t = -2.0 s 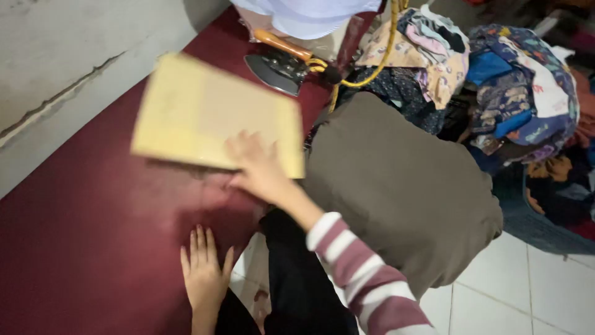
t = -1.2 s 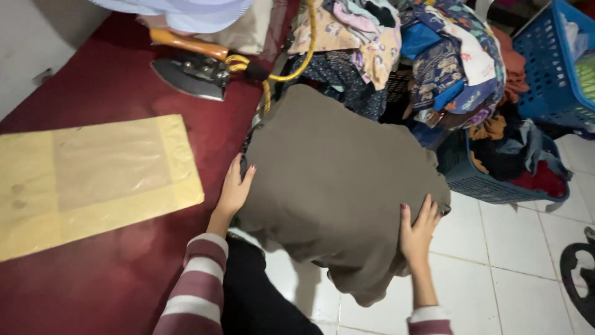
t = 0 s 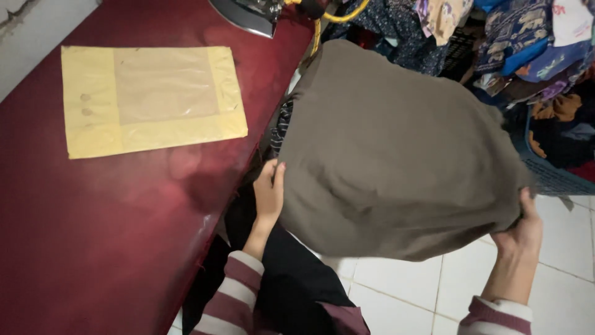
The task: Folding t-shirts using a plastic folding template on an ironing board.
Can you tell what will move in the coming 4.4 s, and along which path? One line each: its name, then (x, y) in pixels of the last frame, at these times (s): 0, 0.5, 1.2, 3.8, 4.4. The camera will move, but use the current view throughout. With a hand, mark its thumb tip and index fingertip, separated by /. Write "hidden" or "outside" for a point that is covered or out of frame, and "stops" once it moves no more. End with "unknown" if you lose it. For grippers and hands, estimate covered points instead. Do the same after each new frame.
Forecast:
olive-gray t-shirt: (395, 158) (356, 149) (324, 144) (409, 268) (113, 265)
left hand: (282, 165)/(283, 163) (337, 165)/(318, 143) (320, 183)/(298, 159) outside outside
right hand: (522, 192)/(508, 182) (363, 242)/(356, 240) (361, 188)/(368, 179) (125, 245)/(125, 230) (96, 296)/(55, 285)

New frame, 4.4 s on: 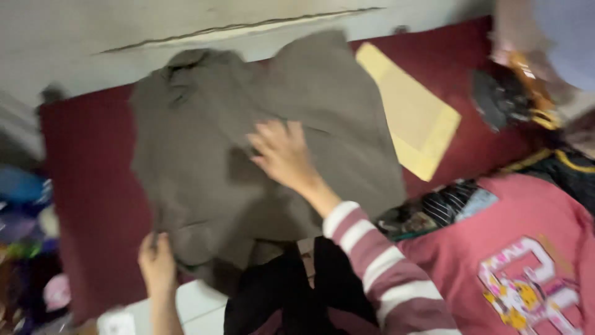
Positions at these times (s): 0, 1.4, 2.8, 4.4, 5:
olive-gray t-shirt: (265, 154) (243, 143) (243, 143) (236, 215) outside
white paper receipt: (116, 324) (116, 324) outside hidden outside
left hand: (162, 235)/(160, 231) (99, 311)/(90, 311) (133, 321)/(132, 322) outside outside
right hand: (255, 161)/(250, 134) (317, 141)/(317, 120) (317, 144)/(316, 125) (377, 159)/(390, 135) outside

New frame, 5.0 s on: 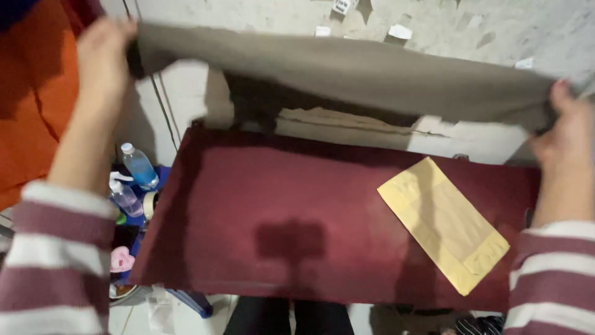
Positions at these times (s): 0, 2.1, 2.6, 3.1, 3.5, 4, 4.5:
olive-gray t-shirt: (344, 74) hidden (324, 246) (324, 246) (324, 246) (319, 225) (317, 221)

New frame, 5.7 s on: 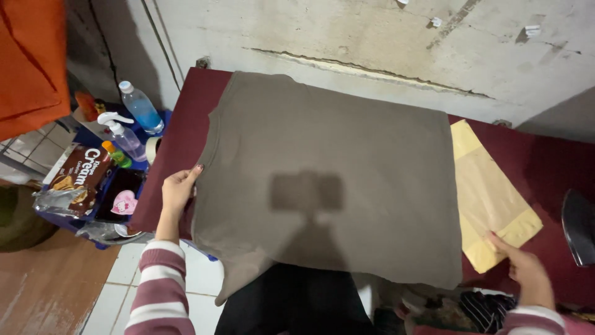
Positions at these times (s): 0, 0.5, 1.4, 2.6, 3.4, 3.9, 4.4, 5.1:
yellow plastic folding template: (490, 197) (489, 191) (540, 163) (307, 163) (274, 159) stops
olive-gray t-shirt: (327, 181) (328, 179) (332, 179) (357, 184) stops
left hand: (200, 167)/(200, 178) (198, 175)/(202, 175) (198, 176)/(202, 176) (245, 195)/(239, 190) (198, 198)/(194, 188) (191, 194)/(187, 186) (188, 191)/(184, 185) (235, 200)/(220, 174)
right hand: (491, 234)/(506, 251) (497, 214)/(503, 229) (394, 159)/(416, 144) (354, 204)/(368, 185) (319, 215)/(328, 189) (318, 217)/(325, 193) (319, 217)/(323, 192) (317, 214)/(328, 186)

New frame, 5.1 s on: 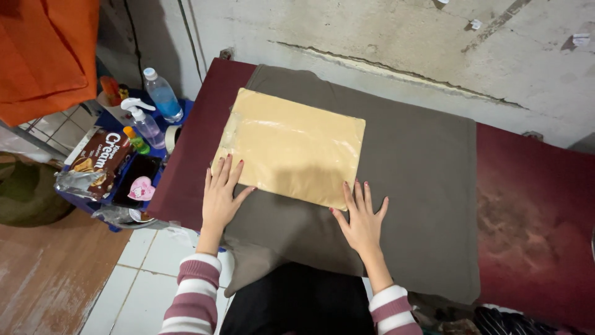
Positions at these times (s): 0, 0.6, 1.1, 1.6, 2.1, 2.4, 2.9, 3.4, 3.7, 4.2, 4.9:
olive-gray t-shirt: (377, 181) (377, 181) (377, 181) (375, 188) (368, 188) (374, 202) (371, 214) (372, 177) (373, 173) stops
left hand: (253, 187)/(241, 160) (255, 186)/(243, 160) (219, 209)/(207, 191) (222, 240)/(214, 243) (208, 250)/(208, 253) (204, 253)/(205, 259) (165, 297)/(167, 290) (233, 167)/(242, 163) (244, 176)/(244, 159) (338, 222)/(343, 199) (317, 225)/(322, 206)
right hand: (333, 209)/(347, 182) (429, 234)/(453, 221) (457, 277)/(482, 267) (463, 303)/(444, 296) (476, 302)/(469, 303) (512, 317)/(513, 307) outside (502, 239)/(493, 235) (465, 226)/(464, 215) (369, 230)/(381, 205) (420, 240)/(434, 220)

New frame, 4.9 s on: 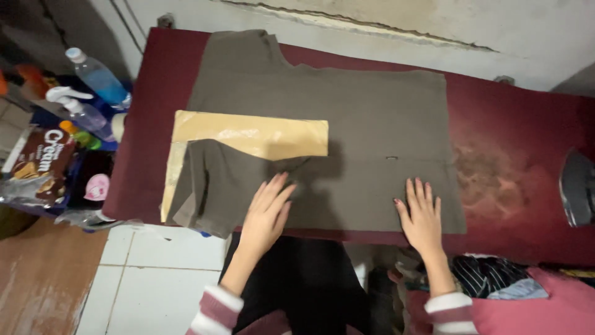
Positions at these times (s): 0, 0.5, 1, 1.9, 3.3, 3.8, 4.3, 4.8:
left hand: (287, 206)/(289, 185) (201, 203)/(189, 198) (198, 151)/(203, 127) (257, 190)/(238, 160) (193, 197)/(202, 197) (181, 200)/(196, 200) (218, 187)/(213, 170) (253, 187)/(247, 157)
right hand: (398, 204)/(411, 182) (291, 240)/(282, 233) (244, 153)/(238, 122) (225, 103)/(205, 98) (335, 206)/(335, 202) (330, 136)/(338, 133) (283, 163)/(283, 142) (338, 172)/(353, 148)

